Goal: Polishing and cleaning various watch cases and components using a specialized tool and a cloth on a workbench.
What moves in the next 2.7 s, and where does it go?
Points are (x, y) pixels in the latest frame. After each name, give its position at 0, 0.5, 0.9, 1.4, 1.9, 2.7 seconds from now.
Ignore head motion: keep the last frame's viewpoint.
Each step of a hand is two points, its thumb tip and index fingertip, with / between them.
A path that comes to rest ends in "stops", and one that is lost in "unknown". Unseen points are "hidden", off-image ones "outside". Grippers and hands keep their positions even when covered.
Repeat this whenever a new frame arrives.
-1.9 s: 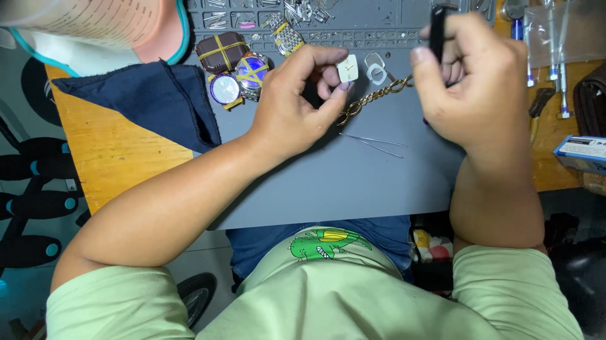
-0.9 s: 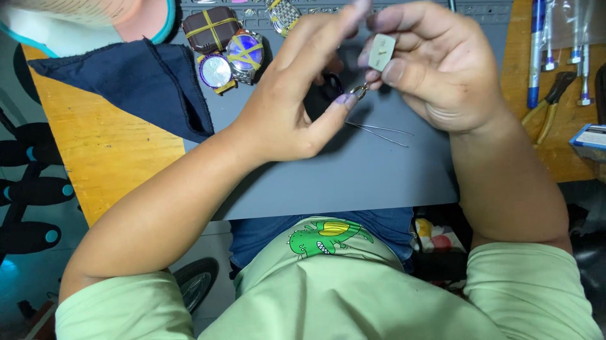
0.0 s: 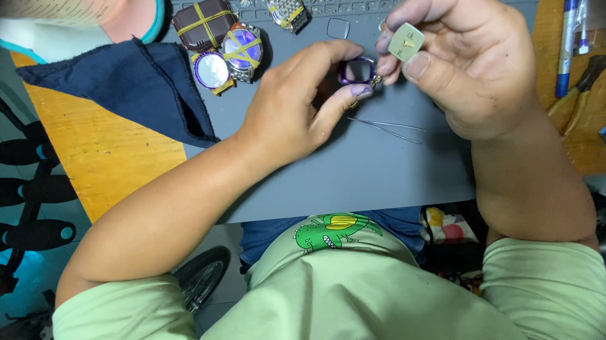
square watch dial with movement: (406, 42) (401, 38) (399, 33) (376, 42) (363, 44) (362, 47)
purple and gold watch case: (357, 72) (357, 49) (359, 43) (363, 53) (360, 44) (361, 45)
left hand: (364, 91)/(357, 57) (350, 73)/(359, 29) (335, 58)/(360, 28) (349, 69)/(370, 34) (351, 71)/(355, 21) (350, 70)/(358, 23)
right hand: (407, 60)/(397, 25) (399, 50)/(402, 5) (398, 47)/(411, 19) (388, 54)/(398, 20) (374, 47)/(373, 39) (370, 49)/(370, 37)

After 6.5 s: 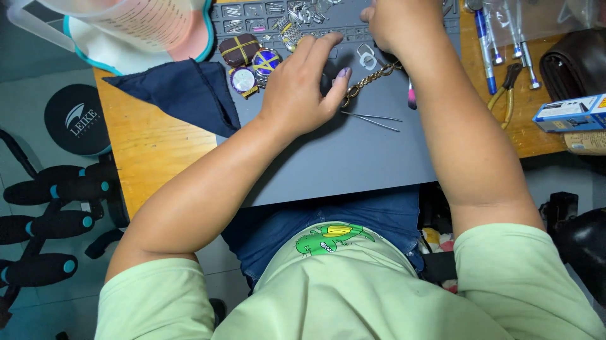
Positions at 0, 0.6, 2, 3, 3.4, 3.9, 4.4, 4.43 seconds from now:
navy blue cloth: (185, 93) (185, 93) (185, 93) (185, 93) (185, 93) (181, 98) (394, 61) (387, 55)
tiny watch crown and stem: hidden hidden (342, 47) hidden hidden hidden outside outside
left hand: (343, 75)/(339, 39) (335, 60)/(329, 17) (336, 51)/(338, 52) (312, 96)/(311, 87) (227, 119)/(228, 118) (195, 123)/(192, 121) outside outside
right hand: (365, 9)/(376, 12) (359, 0)/(370, 11) (369, 9)/outside (363, 8)/outside outside outside (381, 47)/(383, 25) (381, 47)/(387, 22)

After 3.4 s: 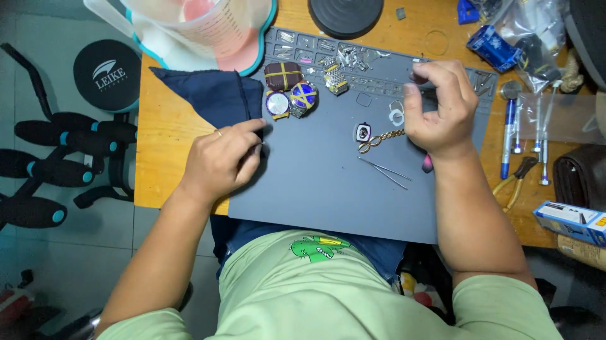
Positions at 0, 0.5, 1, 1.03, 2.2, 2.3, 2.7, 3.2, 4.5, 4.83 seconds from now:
navy blue cloth: (223, 97) (215, 108) (419, 141) (414, 134) (401, 93) (401, 95) (400, 108) stops
tiny watch crown and stem: hidden hidden (423, 72) (420, 70) hidden hidden (409, 91) (412, 90) (417, 82) (416, 82)
left hand: (252, 145)/(254, 145) (222, 144)/(221, 141) (410, 77)/(407, 82) (413, 71)/(409, 76) (405, 86)/(404, 91) (405, 87)/(401, 93) (405, 91)/(400, 96) (409, 94)/(406, 97) (413, 83)/(413, 84) (408, 80)/(406, 86)
right hand: (413, 81)/(417, 69) (412, 78)/(414, 69) (409, 138)/(417, 116) (410, 138)/(421, 114) (413, 96)/(417, 89) (416, 95)/(418, 92) (421, 90)/(417, 91) (419, 94)/(421, 89) (425, 87)/(428, 88) (430, 88)/(429, 86)

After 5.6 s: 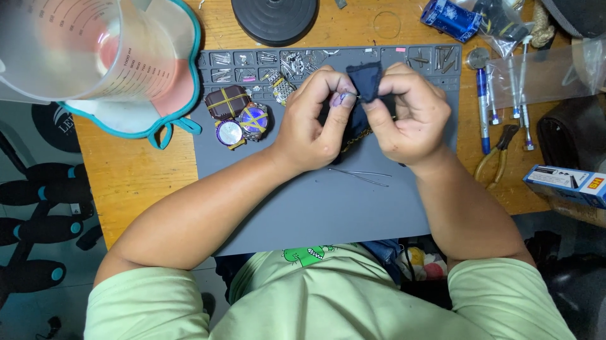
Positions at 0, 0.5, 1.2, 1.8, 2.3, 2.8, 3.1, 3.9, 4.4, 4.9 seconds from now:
navy blue cloth: (361, 99) (359, 102) (359, 121) (354, 116) (356, 108) (356, 109) (355, 109) (358, 112) (360, 111) (350, 122)
left hand: (346, 96)/(346, 102) (348, 98)/(348, 104) (356, 95)/(365, 80) (355, 91)/(348, 99) (352, 91)/(347, 97) (353, 93)/(344, 101) (351, 94)/(341, 104) (350, 93)/(359, 94) (357, 96)/(361, 98) (347, 102)/(345, 110)
right hand: (367, 94)/(374, 91) (363, 98)/(367, 94) (381, 90)/(383, 85) (372, 91)/(375, 88) (367, 86)/(369, 90) (366, 90)/(370, 89) (364, 93)/(367, 93) (368, 90)/(373, 87) (372, 91)/(378, 87) (364, 101)/(364, 96)

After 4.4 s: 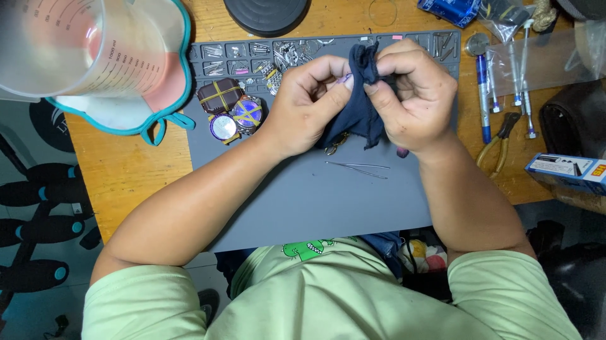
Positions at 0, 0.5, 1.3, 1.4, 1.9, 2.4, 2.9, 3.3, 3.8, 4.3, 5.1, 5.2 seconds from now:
square watch dial with movement: hidden hidden hidden hidden hidden (330, 145) (330, 145) (330, 145) (329, 104) (324, 93) (326, 98) (326, 98)
purple and gold watch case: hidden hidden hidden hidden hidden (330, 145) (330, 145) (330, 145) (329, 105) (324, 93) (326, 98) (326, 98)
navy blue cloth: (358, 99) (348, 112) (366, 89) (364, 91) (366, 82) (218, 171) (150, 169) stops
tiny watch crown and stem: hidden hidden (361, 82) (364, 83) (374, 90) (423, 87) (386, 83) (366, 81) (358, 82) (344, 93) (339, 103) (339, 103)
left hand: (353, 83)/(358, 85) (344, 89)/(341, 98) (350, 78)/(363, 80) (351, 80)/(362, 83) (357, 94)/(370, 86) (165, 188)/(181, 185) (195, 220)/(183, 194) (320, 163)/(325, 113) (326, 120)/(330, 96) (320, 107)/(325, 84) stops
right hand: (369, 77)/(375, 73) (362, 88)/(361, 83) (417, 71)/(426, 37) (395, 89)/(391, 65) (377, 90)/(375, 75) (442, 98)/(432, 81) (416, 67)/(405, 72) (375, 82)/(371, 76) (363, 77)/(363, 76) (346, 86)/(344, 88) (342, 97)/(340, 101) (342, 97)/(340, 101)

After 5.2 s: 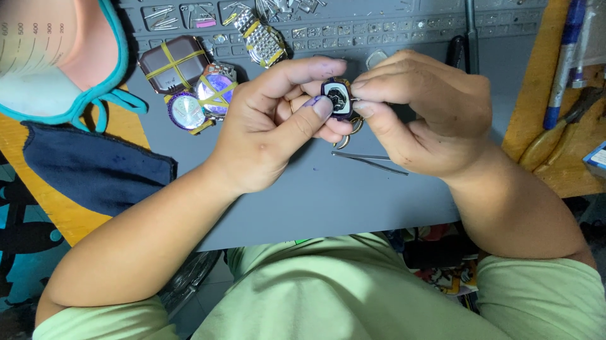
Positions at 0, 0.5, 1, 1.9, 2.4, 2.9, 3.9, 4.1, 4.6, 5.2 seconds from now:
square watch dial with movement: (336, 98) (334, 97) (328, 96) (311, 92) (319, 102) (326, 112) (335, 124) (331, 120) (328, 100) (354, 142)
purple and gold watch case: (336, 98) (334, 98) (328, 97) (311, 93) (313, 116) (326, 113) (335, 125) (331, 121) (328, 100) (354, 142)
tiny watch crown and stem: (355, 100) (352, 97) (349, 92) (336, 80) (343, 88) (349, 95) hidden hidden hidden hidden
left hand: (327, 107)/(338, 70) (327, 107)/(334, 68) (324, 106)/(328, 67) (314, 101)/(313, 67) (311, 112)/(328, 90) (325, 119)/(332, 86) (322, 143)/(349, 137) (324, 129)/(348, 122) (329, 119)/(341, 102) (345, 152)/(351, 148)
right hand: (361, 91)/(357, 98) (359, 84)/(354, 92) (358, 89)/(358, 88) (347, 113)/(348, 83) (363, 110)/(355, 87) (360, 91)/(357, 97) (361, 107)/(360, 106) (359, 100)/(353, 108) (357, 98)/(355, 89) (410, 34)/(406, 30)

